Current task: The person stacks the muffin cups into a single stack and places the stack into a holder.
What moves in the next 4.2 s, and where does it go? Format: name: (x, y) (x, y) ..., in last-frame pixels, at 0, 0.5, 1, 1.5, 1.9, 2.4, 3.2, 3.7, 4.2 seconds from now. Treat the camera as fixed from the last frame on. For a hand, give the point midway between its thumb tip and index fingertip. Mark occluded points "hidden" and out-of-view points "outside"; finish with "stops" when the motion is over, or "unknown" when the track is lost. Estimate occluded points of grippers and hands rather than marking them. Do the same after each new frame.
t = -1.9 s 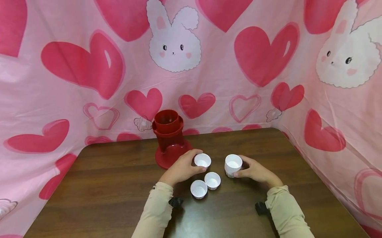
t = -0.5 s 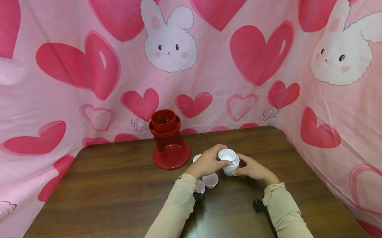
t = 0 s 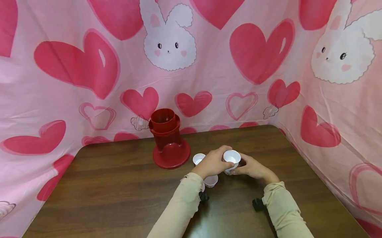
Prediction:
white muffin cup: (199, 159) (199, 159) (199, 160) (199, 161) (199, 161) (200, 158) (212, 152) (220, 152) (228, 154)
left hand: (234, 158) (232, 161) (223, 158) (202, 159) (202, 161) (203, 158) (215, 151) (223, 151) (230, 153)

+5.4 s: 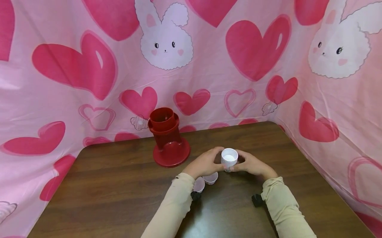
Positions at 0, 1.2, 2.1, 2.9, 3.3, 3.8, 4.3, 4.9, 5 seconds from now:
white muffin cup: hidden (195, 181) (202, 161) (222, 151) (230, 151) (229, 155) stops
left hand: (226, 160) (197, 184) (206, 160) (226, 152) (233, 150) (233, 156) (228, 161) (212, 176) (212, 177)

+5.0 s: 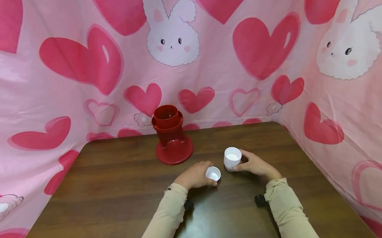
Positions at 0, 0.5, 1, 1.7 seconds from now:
white muffin cup: (213, 175) (211, 169) (222, 151) (235, 151)
left hand: (215, 176) (214, 169) (224, 150) (238, 150)

